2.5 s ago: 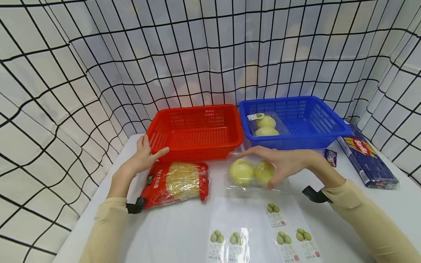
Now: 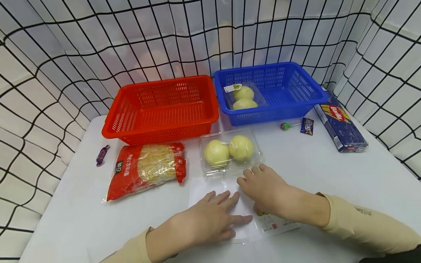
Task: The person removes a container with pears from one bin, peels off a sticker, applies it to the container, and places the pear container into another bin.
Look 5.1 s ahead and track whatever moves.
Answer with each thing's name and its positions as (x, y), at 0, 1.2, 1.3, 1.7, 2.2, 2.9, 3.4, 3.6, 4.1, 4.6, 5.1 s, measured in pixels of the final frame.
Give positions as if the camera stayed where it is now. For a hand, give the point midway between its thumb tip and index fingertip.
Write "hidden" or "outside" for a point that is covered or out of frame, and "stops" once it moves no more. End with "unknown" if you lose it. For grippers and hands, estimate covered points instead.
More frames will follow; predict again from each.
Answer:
white sticker with green pear picture: hidden hidden hidden hidden (229, 149) (216, 154) (216, 160) (217, 162) (218, 163) stops
left hand: (234, 227) (235, 223) (235, 223) (236, 225) (209, 171) (199, 160) (204, 165) (206, 168) (205, 173) stops
right hand: (242, 195) (246, 179) (246, 178) (239, 164) (229, 151) (218, 158) (218, 162) (219, 164) (216, 166) (220, 153) (222, 149)

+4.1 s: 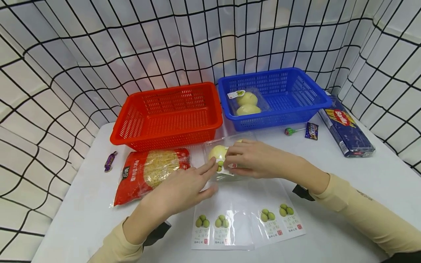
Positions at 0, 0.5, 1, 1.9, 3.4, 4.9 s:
clear plastic container with two pears: (231, 155) (232, 157) (234, 159) (235, 160) (239, 161) (268, 118)
white sticker with green pear picture: (222, 167) (225, 168) (224, 169) (223, 168) (227, 169) (251, 121)
right hand: (221, 171) (225, 157) (226, 153) (224, 165) (228, 162) (256, 115)

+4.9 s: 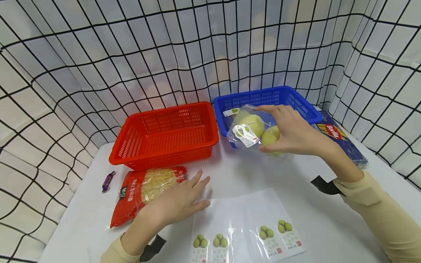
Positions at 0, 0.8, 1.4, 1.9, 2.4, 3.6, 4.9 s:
clear plastic container with two pears: (261, 132) (286, 101) (286, 109) (281, 113) (279, 114) (279, 113) (273, 115)
white sticker with green pear picture: (245, 135) (271, 87) (271, 97) (268, 105) (266, 107) (267, 107) (264, 108)
left hand: (202, 190) (215, 148) (218, 147) (219, 148) (218, 148) stops
right hand: (250, 129) (275, 86) (271, 95) (268, 103) (265, 107) (267, 106) (255, 111)

